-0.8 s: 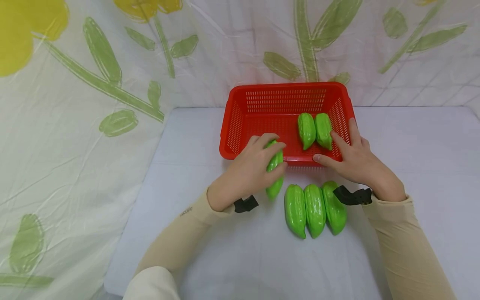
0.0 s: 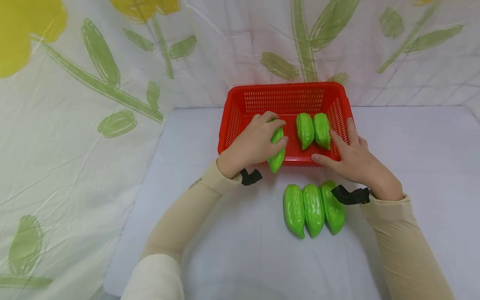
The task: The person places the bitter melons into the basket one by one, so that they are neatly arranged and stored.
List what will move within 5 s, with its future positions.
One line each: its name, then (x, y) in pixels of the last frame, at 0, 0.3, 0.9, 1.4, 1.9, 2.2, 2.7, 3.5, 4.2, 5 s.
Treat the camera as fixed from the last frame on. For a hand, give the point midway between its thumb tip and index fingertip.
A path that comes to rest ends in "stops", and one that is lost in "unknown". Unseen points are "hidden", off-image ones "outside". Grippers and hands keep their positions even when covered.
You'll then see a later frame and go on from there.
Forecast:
green bitter melon: (276, 146) (279, 139) (285, 126) (287, 124) (290, 127) (289, 129) stops
left hand: (283, 132) (286, 125) (290, 112) (292, 110) (296, 116) (297, 120) (299, 121) (301, 119) (298, 112) (298, 107)

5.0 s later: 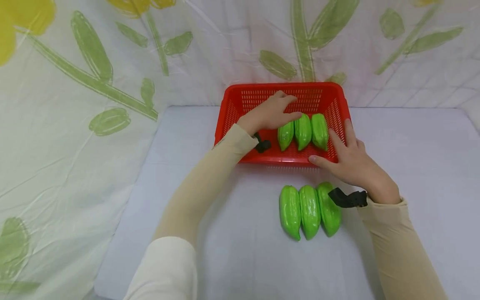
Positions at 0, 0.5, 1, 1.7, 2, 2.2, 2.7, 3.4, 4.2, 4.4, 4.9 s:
left hand: (297, 107) (302, 132) (297, 172) (307, 203) (306, 206) (305, 208) (302, 208) (301, 210) (300, 209) (299, 209) (296, 207)

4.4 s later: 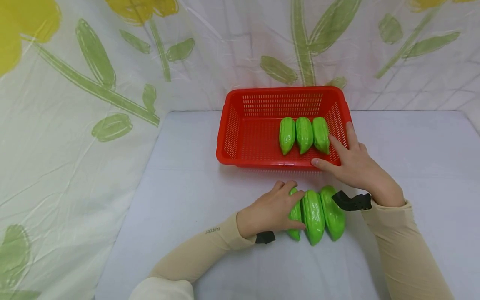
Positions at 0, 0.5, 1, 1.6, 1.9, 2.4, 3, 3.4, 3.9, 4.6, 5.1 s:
green bitter melon: (293, 213) (292, 212) (296, 210) (300, 211) (300, 199) (290, 165) (288, 145) (280, 134) (275, 131) (272, 133) (274, 136)
left hand: (302, 213) (299, 210) (306, 210) (309, 209) (311, 196) (298, 160) (294, 137) (287, 125) (282, 123) (279, 128) (280, 128)

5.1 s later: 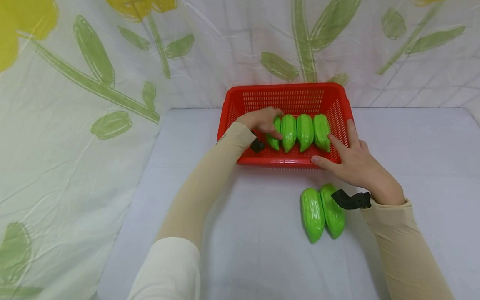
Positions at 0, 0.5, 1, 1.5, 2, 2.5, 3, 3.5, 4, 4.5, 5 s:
left hand: (281, 126) (282, 125) (283, 124) (279, 110) (285, 106) (298, 127) (315, 175) (322, 193) (322, 203) (323, 205) (325, 208)

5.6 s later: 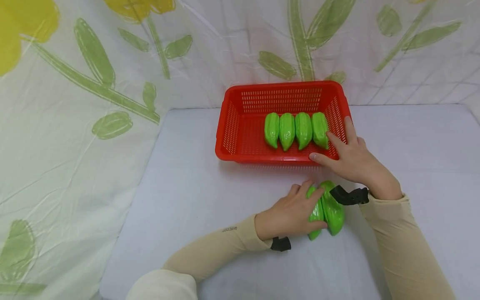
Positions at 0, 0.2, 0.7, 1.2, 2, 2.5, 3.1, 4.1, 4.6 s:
green bitter melon: (314, 212) (314, 212) (314, 212) (314, 211) (314, 203) (284, 165) (265, 143) (261, 125) (256, 125)
left hand: (323, 207) (321, 208) (321, 211) (322, 211) (322, 203) (292, 160) (268, 134) (266, 115) (263, 119)

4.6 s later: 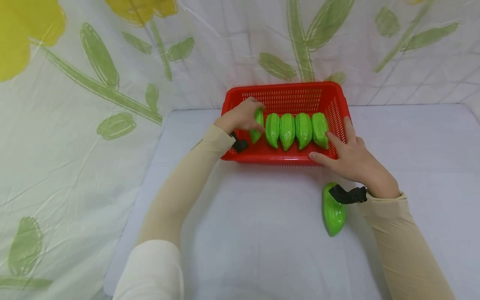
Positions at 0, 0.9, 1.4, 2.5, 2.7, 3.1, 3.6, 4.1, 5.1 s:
left hand: (263, 119) (266, 124) (266, 124) (267, 122) (267, 119) (268, 112) (284, 113) (296, 126) (299, 155)

